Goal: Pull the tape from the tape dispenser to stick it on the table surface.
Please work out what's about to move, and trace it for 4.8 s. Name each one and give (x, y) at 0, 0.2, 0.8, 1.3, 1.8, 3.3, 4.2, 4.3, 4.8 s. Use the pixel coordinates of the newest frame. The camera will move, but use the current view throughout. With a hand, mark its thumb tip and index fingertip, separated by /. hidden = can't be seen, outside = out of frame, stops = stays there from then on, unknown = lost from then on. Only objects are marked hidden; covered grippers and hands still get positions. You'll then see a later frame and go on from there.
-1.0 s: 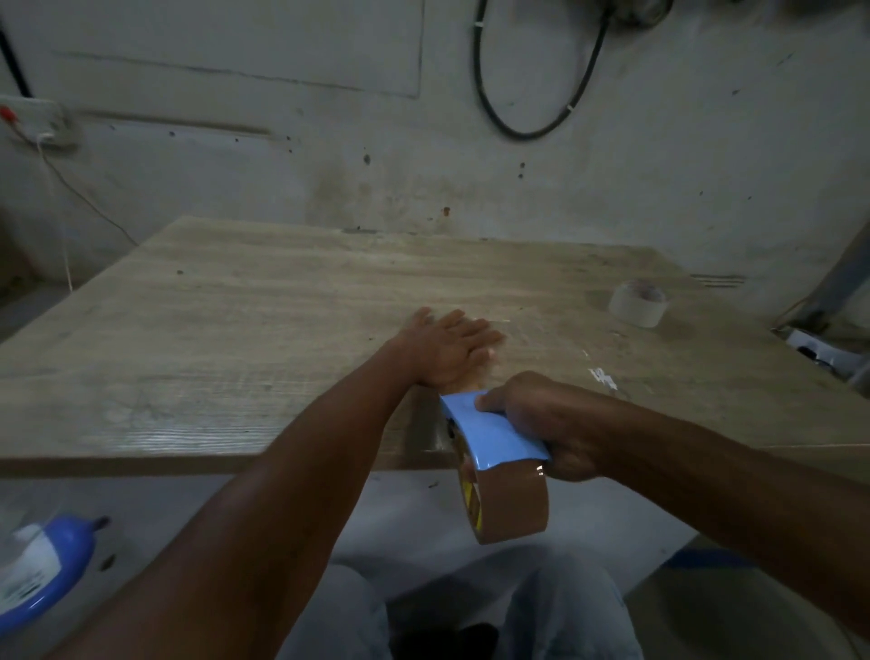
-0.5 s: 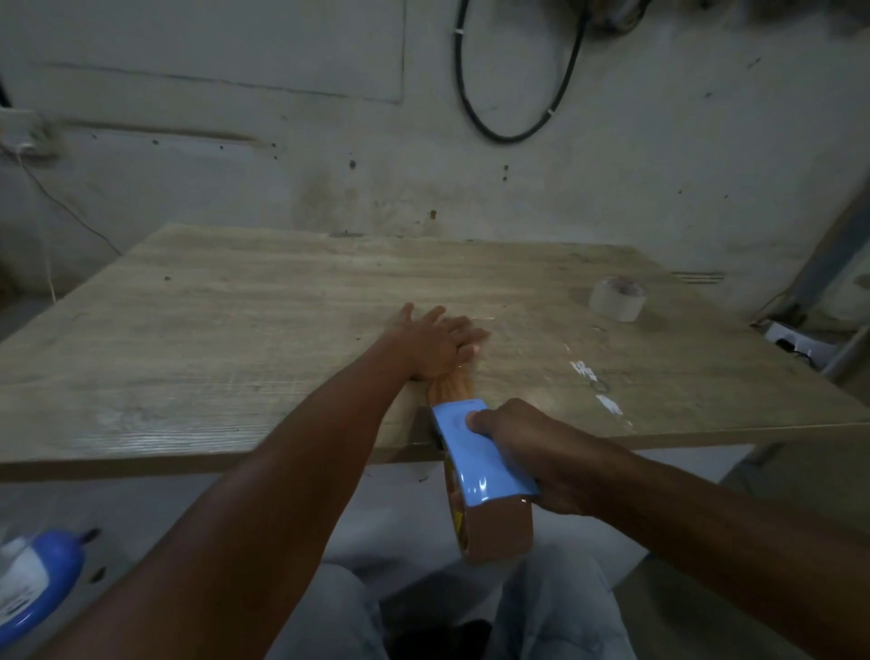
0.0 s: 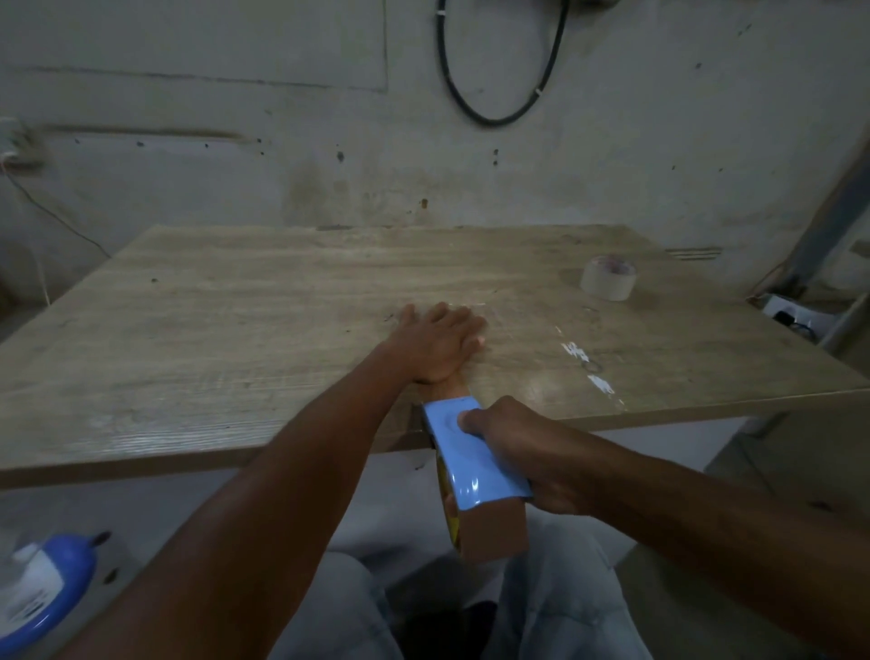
blue tape dispenser with brown tape roll: (476, 476) (475, 478) (478, 493) (487, 516) (481, 520) (522, 493) (468, 288) (475, 291) (478, 291)
left hand: (479, 338)/(480, 316) (492, 342)/(489, 312) (500, 360)/(494, 328) (503, 359)/(495, 332) (509, 375)/(501, 341) (495, 349)/(470, 317) (404, 314)/(379, 294) stops
right hand: (458, 413)/(474, 414) (461, 418)/(473, 422) (456, 411)/(484, 411) (463, 441)/(469, 446) (459, 432)/(444, 453) (489, 427)/(492, 442) (468, 303)/(472, 283) (464, 310)/(462, 290) (455, 324)/(470, 305)

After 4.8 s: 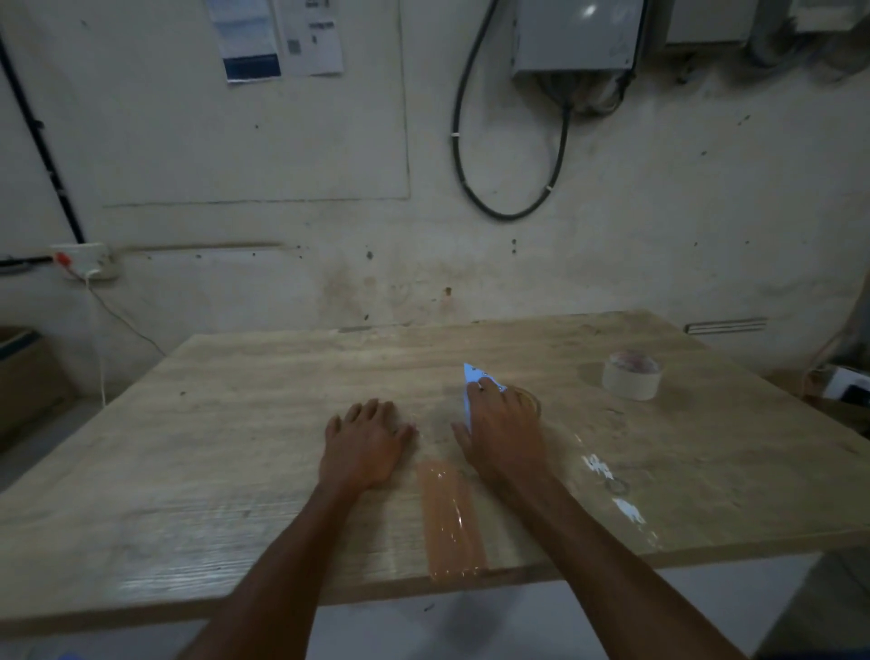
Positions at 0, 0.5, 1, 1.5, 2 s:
left hand: (409, 421)/(389, 401) (410, 421)/(390, 404) (408, 422)/(390, 403) (408, 423)/(393, 406) (410, 349)/(390, 313)
right hand: (465, 436)/(480, 414) (483, 435)/(485, 402) (482, 436)/(485, 402) (482, 426)/(485, 407) (480, 324)/(486, 296)

